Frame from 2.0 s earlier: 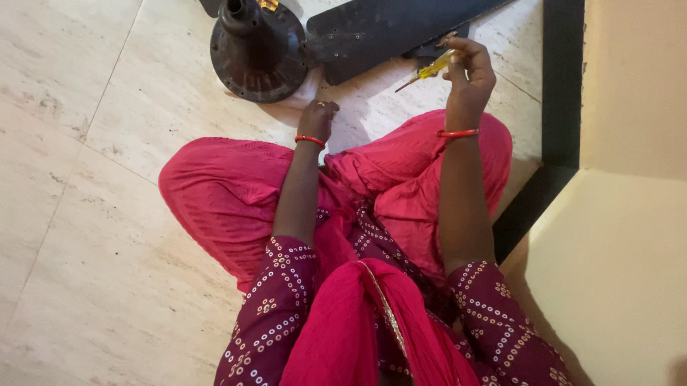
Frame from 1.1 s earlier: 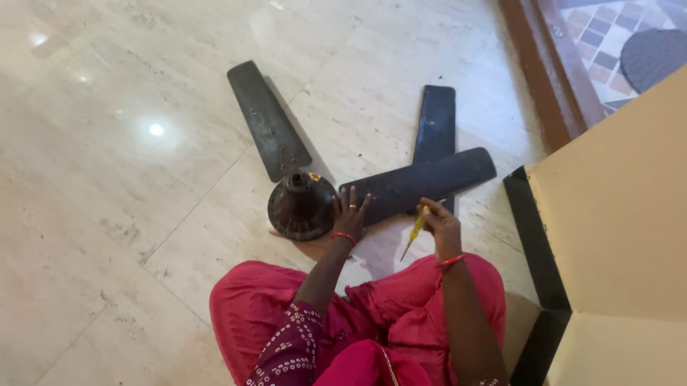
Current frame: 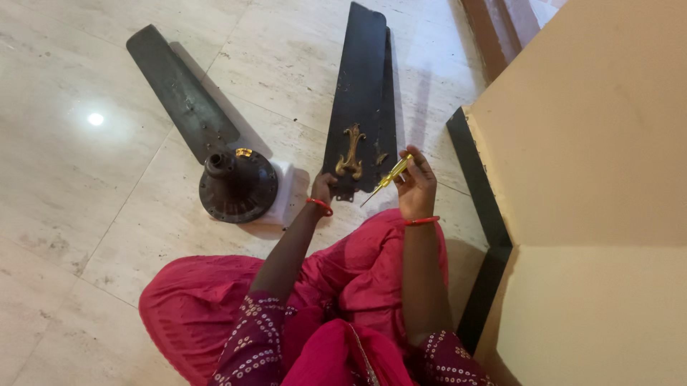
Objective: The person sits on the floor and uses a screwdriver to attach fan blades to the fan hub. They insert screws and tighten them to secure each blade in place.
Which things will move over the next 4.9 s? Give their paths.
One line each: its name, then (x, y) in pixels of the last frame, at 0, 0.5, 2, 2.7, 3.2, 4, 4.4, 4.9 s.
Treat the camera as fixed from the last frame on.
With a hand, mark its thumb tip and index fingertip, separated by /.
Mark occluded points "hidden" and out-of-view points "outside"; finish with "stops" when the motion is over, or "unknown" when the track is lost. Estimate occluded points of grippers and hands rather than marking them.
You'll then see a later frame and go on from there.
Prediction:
yellow screwdriver: (390, 177) (382, 176) (372, 188) (377, 186) (371, 186) (366, 191) stops
black fan blade with gold ornament: (360, 102) (373, 104) (361, 115) stops
left hand: (333, 178)/(336, 164) (356, 172)/(366, 168) (288, 181)/(283, 163) (281, 175)/(271, 159) (286, 183)/(282, 167) (298, 205)/(289, 208) (293, 211)/(288, 215) (297, 222)/(287, 221)
right hand: (411, 163)/(411, 149) (403, 159)/(404, 146) (388, 168)/(386, 157) (392, 168)/(391, 158) (384, 167)/(383, 157) (372, 173)/(369, 165) stops

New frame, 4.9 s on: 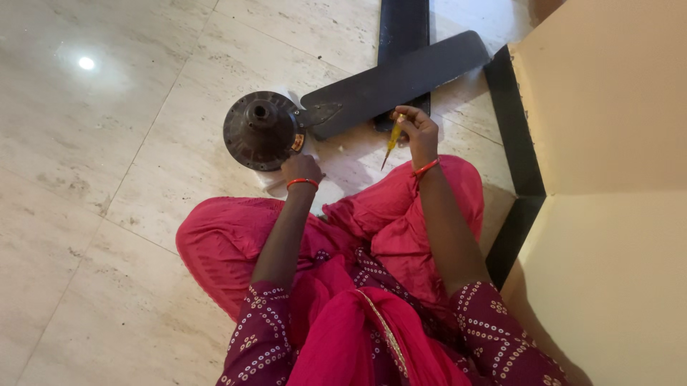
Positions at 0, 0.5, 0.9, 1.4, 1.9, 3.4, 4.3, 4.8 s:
yellow screwdriver: (394, 137) (393, 139) (380, 125) (328, 111) (326, 117) hidden hidden (315, 125)
left hand: (318, 169)/(308, 168) (307, 167)/(305, 168) (310, 168)/(300, 164) (277, 96)/(272, 89) (286, 105)/(283, 103) (316, 118)/(325, 103) (324, 121)/(321, 112) (325, 123)/(307, 113)
right hand: (400, 118)/(398, 109) (401, 120)/(400, 109) (402, 120)/(406, 112) (325, 108)/(328, 103) (327, 113)/(329, 110) (321, 125)/(324, 117) (317, 125)/(312, 111) (320, 125)/(321, 112)

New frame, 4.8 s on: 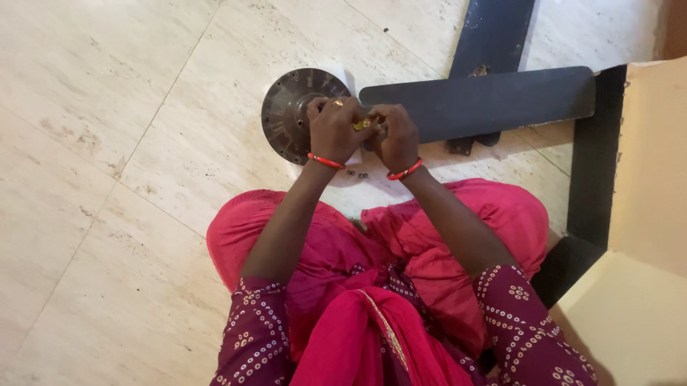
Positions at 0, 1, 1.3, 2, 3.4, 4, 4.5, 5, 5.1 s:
left hand: (377, 125)/(359, 111) (334, 96)/(339, 88) (319, 112)/(308, 80) (325, 114)/(322, 78) (333, 102)/(335, 91) (339, 108)/(342, 101) stops
right hand: (370, 124)/(375, 112) (370, 121)/(377, 109) (371, 124)/(366, 100) (382, 114)/(378, 103) (365, 126)/(373, 111) (366, 125)/(377, 110) (362, 129)/(373, 117) (367, 130)/(363, 101) (372, 126)/(360, 103)

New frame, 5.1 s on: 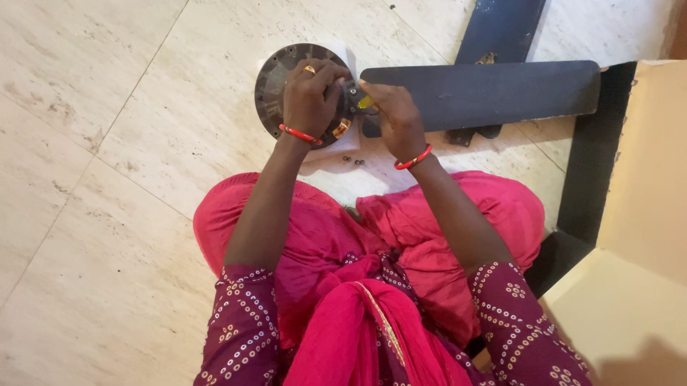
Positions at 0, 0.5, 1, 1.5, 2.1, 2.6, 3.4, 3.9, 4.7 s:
yellow screwdriver: (366, 103) (367, 99) (365, 110) (366, 106) (368, 98) (371, 98) (370, 103) (372, 108) (379, 109)
left hand: (339, 81)/(344, 75) (354, 91)/(355, 85) (353, 92)/(356, 87) (352, 92)/(353, 87) (328, 85)/(315, 68) (342, 95)/(346, 82) (343, 98)/(350, 86) stops
right hand: (375, 107)/(364, 81) (381, 103)/(369, 87) (362, 116)/(360, 104) (369, 110)/(368, 102) (378, 103)/(373, 88) (373, 108)/(375, 88) (373, 109)/(372, 95) (371, 109)/(372, 97) (381, 104)/(381, 84)

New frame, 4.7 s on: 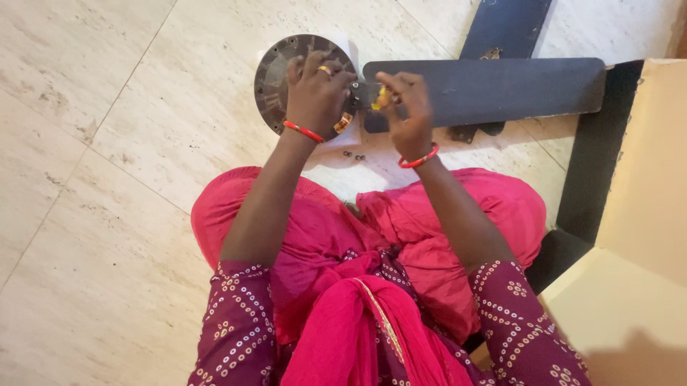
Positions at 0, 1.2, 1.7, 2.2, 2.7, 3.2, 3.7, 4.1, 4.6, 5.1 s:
yellow screwdriver: (380, 101) (461, 140) (458, 140) (449, 146) (448, 145) (447, 146) stops
left hand: (345, 89)/(350, 80) (342, 122)/(343, 118) (361, 148)/(365, 147) (360, 153)/(362, 151) (344, 147)/(353, 144) (340, 148)/(348, 146) (345, 148)/(353, 146) (352, 150)/(356, 151) (357, 151)/(358, 150) (361, 154)/(359, 154)
right hand: (382, 95)/(382, 75) (485, 126)/(490, 109) (480, 122)/(487, 107) (462, 129)/(467, 115) (460, 128)/(465, 114) (460, 129)/(464, 115) (456, 130)/(460, 115) (454, 131)/(457, 116) stops

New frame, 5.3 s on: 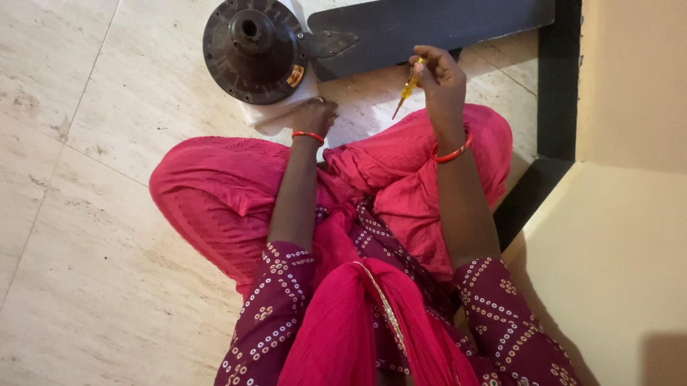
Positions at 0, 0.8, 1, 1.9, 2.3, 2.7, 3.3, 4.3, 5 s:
yellow screwdriver: (409, 86) (361, 52) (337, 30) (314, 19) (307, 24) hidden hidden (300, 9) (309, 19)
left hand: (333, 117)/(333, 109) (272, 30)/(262, 6) (274, 17)/(268, 8) (281, 18)/(278, 12) (285, 17)/outside (289, 25)/outside (304, 17)/outside (264, 8)/outside (275, 36)/(278, 26)
right hand: (417, 64)/(418, 49) (371, 36)/(379, 24) (343, 24)/(349, 17) (301, 22)/(316, 7) (304, 31)/(302, 7) (311, 31)/(301, 7) (305, 26)/(296, 7) (315, 17)/outside (314, 24)/(316, 8)

